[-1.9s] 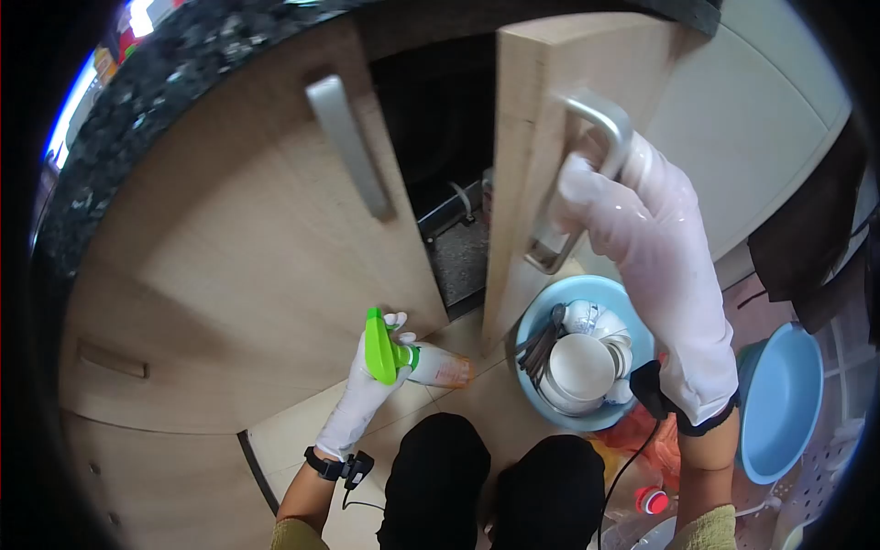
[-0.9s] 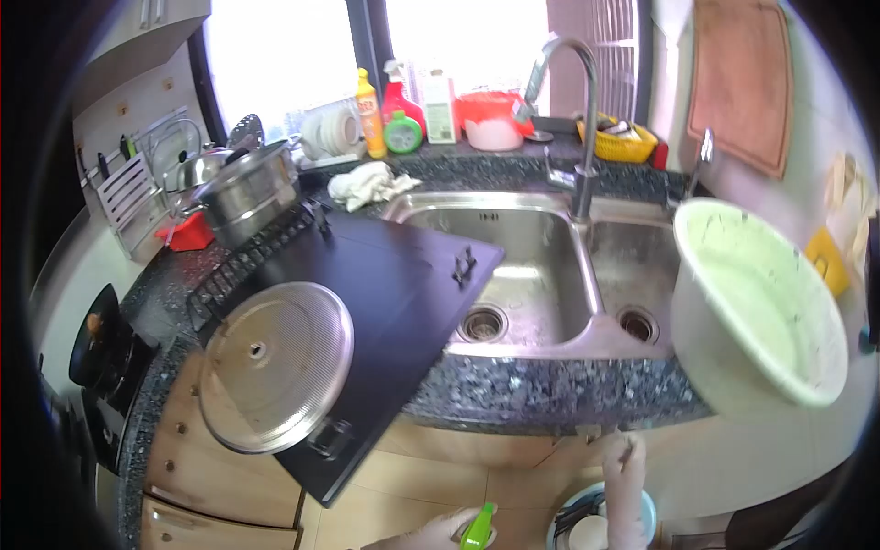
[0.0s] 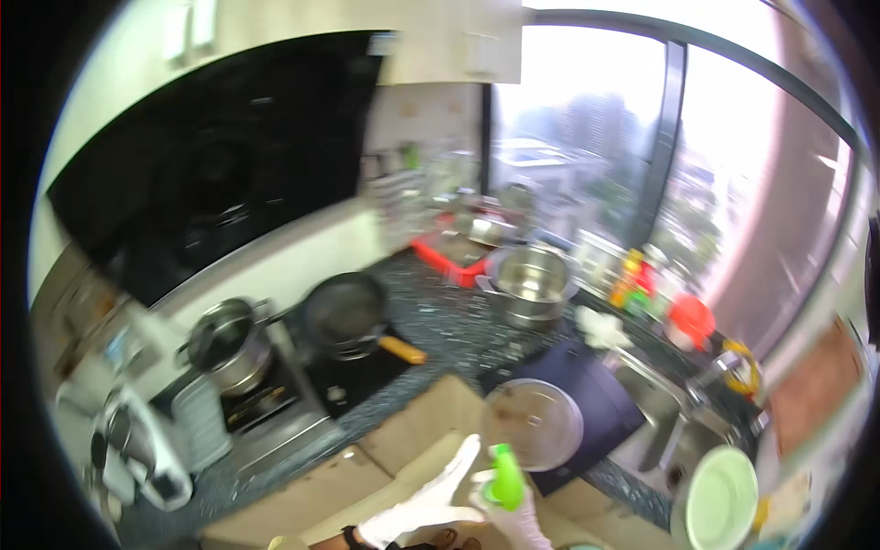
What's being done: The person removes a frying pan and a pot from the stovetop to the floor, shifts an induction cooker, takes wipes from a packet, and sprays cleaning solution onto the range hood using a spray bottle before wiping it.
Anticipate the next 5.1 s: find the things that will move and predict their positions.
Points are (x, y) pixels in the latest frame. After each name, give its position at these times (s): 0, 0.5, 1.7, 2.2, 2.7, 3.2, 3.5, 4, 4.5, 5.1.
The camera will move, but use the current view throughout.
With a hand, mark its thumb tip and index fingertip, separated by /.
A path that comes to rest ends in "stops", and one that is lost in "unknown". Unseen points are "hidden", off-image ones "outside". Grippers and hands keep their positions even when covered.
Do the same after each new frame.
spray bottle with green trigger: (503, 484) (380, 479) (298, 394) (300, 353) (294, 348) (294, 342) (297, 336) (295, 335) (288, 338) (280, 344)
left hand: (486, 518)/(475, 448) (403, 511)/(376, 466) (277, 422)/(297, 422) (270, 377)/(288, 381) (271, 367)/(291, 370) (274, 366)/(298, 370) (278, 365)/(301, 369) (279, 366)/(303, 371) (276, 371)/(300, 374) (267, 374)/(293, 377)
right hand: (473, 495)/(493, 457) (362, 484)/(356, 450) (283, 380)/(277, 349) (298, 340)/(298, 315) (291, 338)/(289, 316) (290, 315)/(285, 309) (293, 307)/(288, 301) (290, 305)/(285, 299) (281, 314)/(275, 300) (275, 324)/(269, 302)

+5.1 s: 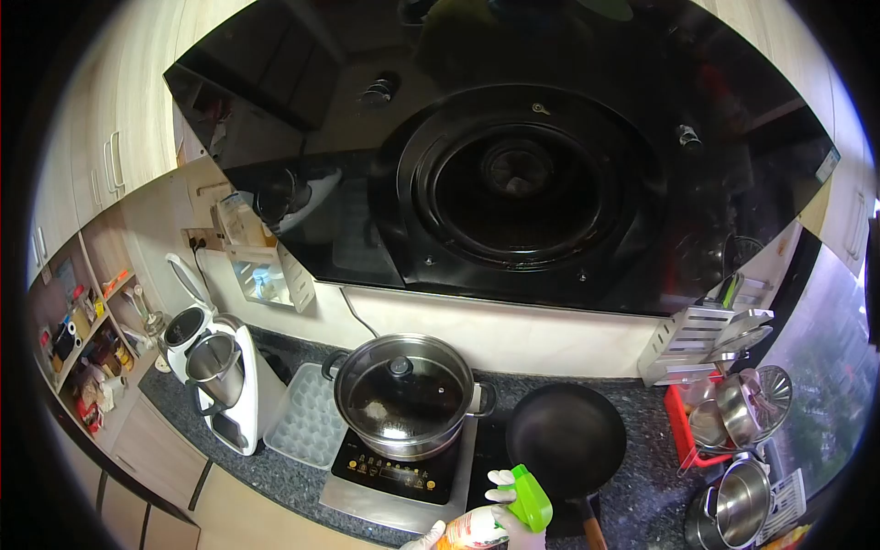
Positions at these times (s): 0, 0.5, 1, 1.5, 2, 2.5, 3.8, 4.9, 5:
spray bottle with green trigger: (487, 522) (483, 519) (544, 529) (554, 462) (586, 443) outside (669, 527) stops
left hand: (439, 529)/(469, 544) (434, 520)/(465, 525) (418, 528)/(444, 536) (380, 547)/(412, 545) (395, 530)/(420, 536) (406, 539)/(426, 541) (565, 538)/(565, 546) (569, 540)/(567, 544) (558, 544)/(557, 548)
right hand: (503, 516)/(515, 475) (488, 506)/(498, 474) (556, 516)/(572, 488) (567, 436)/(581, 402) (607, 418)/(628, 376) outside/(535, 536) (677, 512)/(699, 507) (592, 536)/(568, 535) (572, 528)/(540, 529)

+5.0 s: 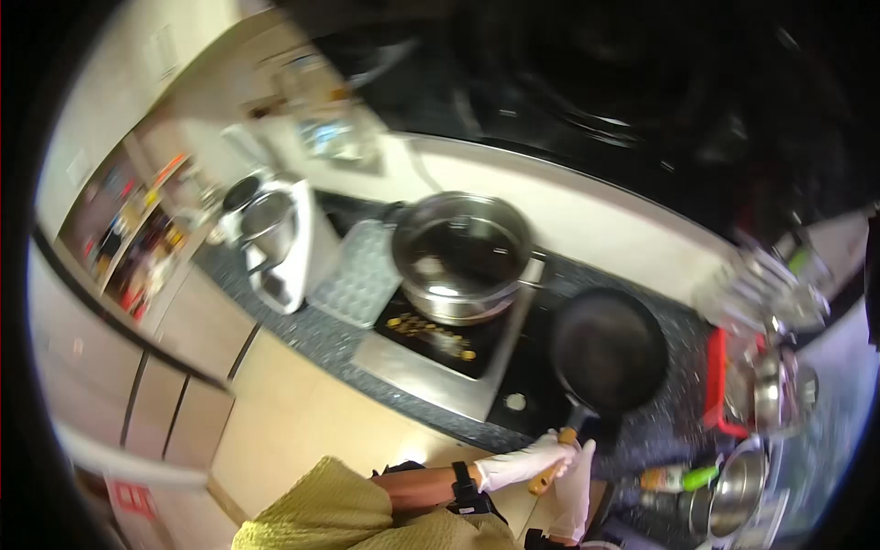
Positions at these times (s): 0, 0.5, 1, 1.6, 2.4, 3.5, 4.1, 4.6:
black frying pan with wooden handle: (609, 351) (495, 437) (257, 421) (217, 465) (230, 507) (220, 380) (237, 369) (242, 366)
left hand: (576, 454)/(573, 459) (348, 507)/(348, 511) (237, 512)/(243, 515) (238, 508)/(244, 511) (249, 520)/(257, 520) (174, 433)/(179, 436) (207, 421)/(210, 423) (214, 422)/(217, 424)
right hand: (592, 443)/(562, 433) (389, 465)/(393, 449) (228, 498)/(236, 485) (232, 505)/(242, 513) (255, 529)/(260, 538) (234, 399)/(236, 398) (252, 394)/(254, 393) (257, 395)/(258, 396)

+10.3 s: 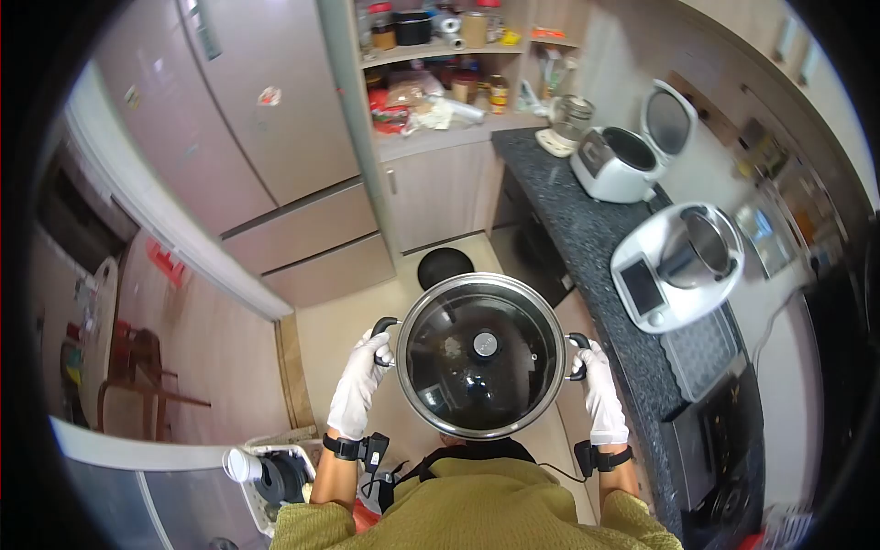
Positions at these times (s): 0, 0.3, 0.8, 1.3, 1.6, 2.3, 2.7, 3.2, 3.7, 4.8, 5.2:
steel pot with glass lid: (481, 356) (435, 336) (396, 317) (395, 307) (399, 306) (402, 300) (410, 291) stops
left hand: (386, 334)/(381, 332) (353, 338)/(351, 335) (341, 329)/(340, 326) (355, 317)/(352, 315) (364, 314)/(361, 313) (369, 305)/(368, 305) (377, 296)/(376, 297) (382, 285)/(383, 287) (444, 273)/(444, 276) (570, 425)/(564, 420) (615, 428)/(606, 426)
right hand: (580, 353)/(575, 343) (521, 322)/(515, 315) (453, 299)/(451, 296) (434, 293)/(435, 291) (432, 293)/(434, 292) (435, 290)/(436, 289) (442, 283)/(442, 281) (444, 272)/(452, 269) (490, 368)/(491, 369) outside (563, 542)/(561, 538)

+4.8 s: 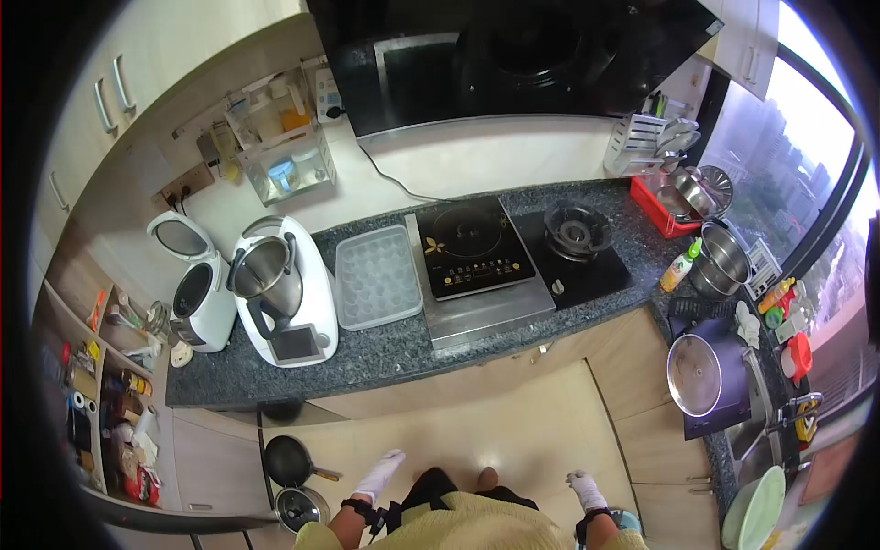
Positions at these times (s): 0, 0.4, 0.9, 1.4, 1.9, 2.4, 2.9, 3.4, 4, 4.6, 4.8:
left hand: (401, 458)/(400, 455) (410, 418)/(413, 419) (443, 315)/(439, 313) (435, 285)/(434, 286) (440, 278)/(442, 277) (437, 287)/(437, 287) (441, 335)/(445, 342) (473, 357)/(474, 364) stops
right hand: (567, 475)/(565, 476) (558, 441)/(555, 442) (565, 342)/(562, 339) (538, 274)/(531, 272) (528, 268)/(525, 268) (530, 269)/(526, 269) (574, 284)/(567, 290) (605, 297)/(600, 306) (607, 296)/(603, 305) (610, 290)/(605, 306) (613, 287)/(606, 305)

